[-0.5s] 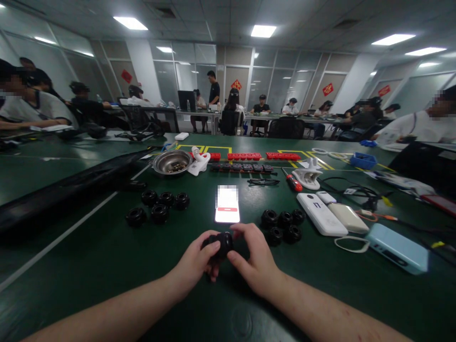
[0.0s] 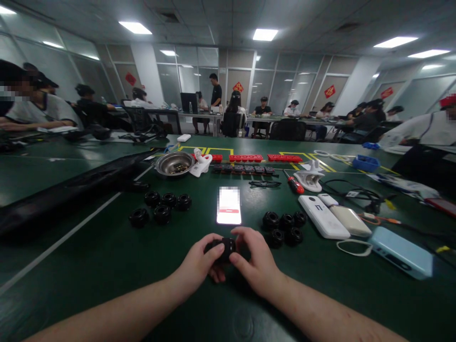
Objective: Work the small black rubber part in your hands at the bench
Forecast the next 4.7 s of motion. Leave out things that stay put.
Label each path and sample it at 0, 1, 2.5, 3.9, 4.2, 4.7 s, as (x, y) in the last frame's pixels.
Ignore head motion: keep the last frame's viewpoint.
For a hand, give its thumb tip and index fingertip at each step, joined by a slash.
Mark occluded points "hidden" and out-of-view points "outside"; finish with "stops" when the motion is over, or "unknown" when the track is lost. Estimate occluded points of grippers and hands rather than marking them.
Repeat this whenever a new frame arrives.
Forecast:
left hand: (227, 243)/(227, 245) (227, 244)/(227, 245) (221, 237)/(224, 242) stops
right hand: (229, 253)/(231, 236) (229, 252)/(231, 239) (232, 258)/(230, 235) (226, 263)/(219, 249) (223, 258)/(228, 246) (227, 256)/(230, 246)

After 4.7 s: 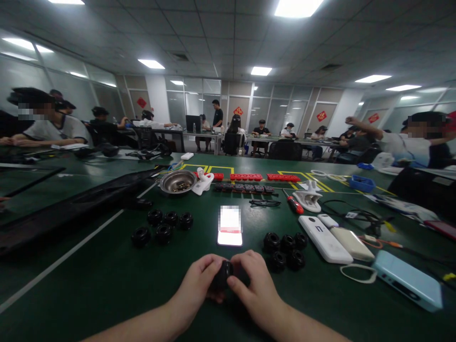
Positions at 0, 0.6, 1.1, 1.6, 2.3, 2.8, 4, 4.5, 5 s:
left hand: (224, 256)/(228, 267) (222, 256)/(226, 261) (225, 257)/(231, 267) (222, 254)/(228, 262) (220, 253)/(227, 260) stops
right hand: (229, 280)/(231, 269) (230, 278)/(230, 264) (228, 275)/(232, 265) (228, 276)/(231, 266) (227, 288)/(225, 256) (227, 289)/(230, 249) (226, 282)/(224, 260) (225, 288)/(223, 257) (228, 285)/(226, 253)

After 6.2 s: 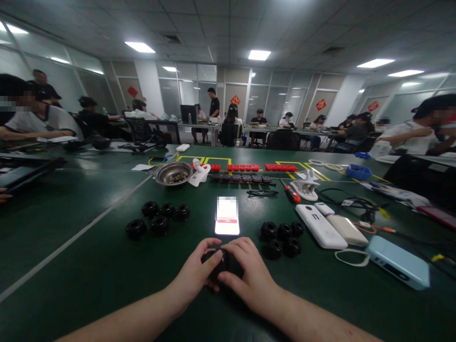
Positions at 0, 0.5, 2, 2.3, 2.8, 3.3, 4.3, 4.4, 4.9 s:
right hand: (220, 273)/(219, 254) (220, 276)/(218, 253) (224, 280)/(220, 244) (218, 280)/(225, 243) (224, 272)/(231, 249) (220, 285)/(217, 245) (220, 280)/(219, 246) (220, 276)/(224, 247) (224, 271)/(227, 238)

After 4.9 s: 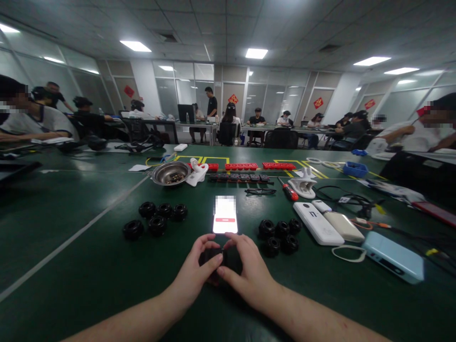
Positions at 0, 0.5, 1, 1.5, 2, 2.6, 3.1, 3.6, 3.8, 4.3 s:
left hand: (222, 252)/(214, 238) (214, 250)/(210, 235) (215, 251)/(211, 235) (217, 244)/(212, 235) (222, 248)/(214, 234) (219, 248)/(212, 233) (218, 247)/(212, 233) (218, 248)/(210, 232) (219, 256)/(211, 231) (216, 255)/(213, 233)
right hand: (221, 270)/(225, 237) (219, 273)/(219, 243) (215, 280)/(216, 250) (215, 284)/(216, 248) (217, 279)/(218, 242) (214, 281)/(216, 250) (216, 281)/(220, 251) (216, 287)/(214, 246) (216, 276)/(215, 256) (218, 274)/(217, 248)

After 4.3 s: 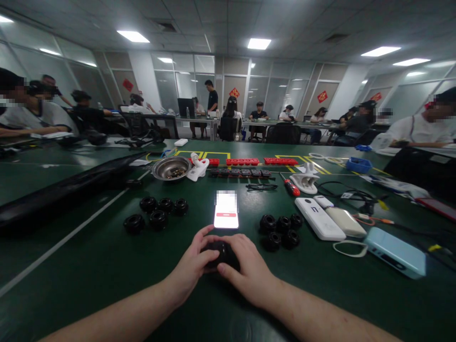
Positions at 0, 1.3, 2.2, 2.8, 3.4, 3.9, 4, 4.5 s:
left hand: (217, 250)/(214, 227) (219, 240)/(224, 251) (212, 234)/(220, 238) (216, 237)/(222, 242) stops
right hand: (219, 267)/(217, 242) (231, 256)/(233, 223) (225, 259)/(220, 231) (224, 264)/(226, 235) (225, 256)/(229, 234) (221, 265)/(219, 238) (224, 256)/(223, 238) (221, 264)/(218, 238)

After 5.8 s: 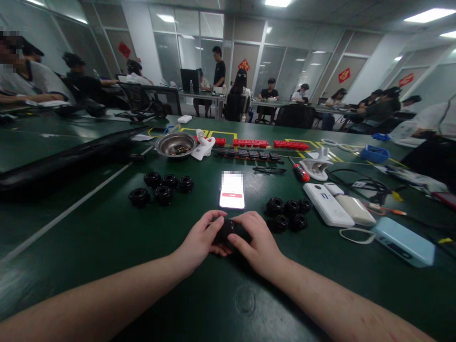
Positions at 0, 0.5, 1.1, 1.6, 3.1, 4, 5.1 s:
left hand: (223, 216)/(225, 216) (223, 218)/(224, 215) (223, 220)/(223, 214) (228, 221)/(223, 211) (223, 216)/(222, 210) (225, 220)/(225, 210) (229, 222)/(227, 213)
right hand: (229, 236)/(229, 225) (229, 235)/(231, 225) (226, 242)/(224, 223) (228, 235)/(228, 224) (228, 241)/(226, 218) (223, 247)/(226, 224) (230, 241)/(229, 221)

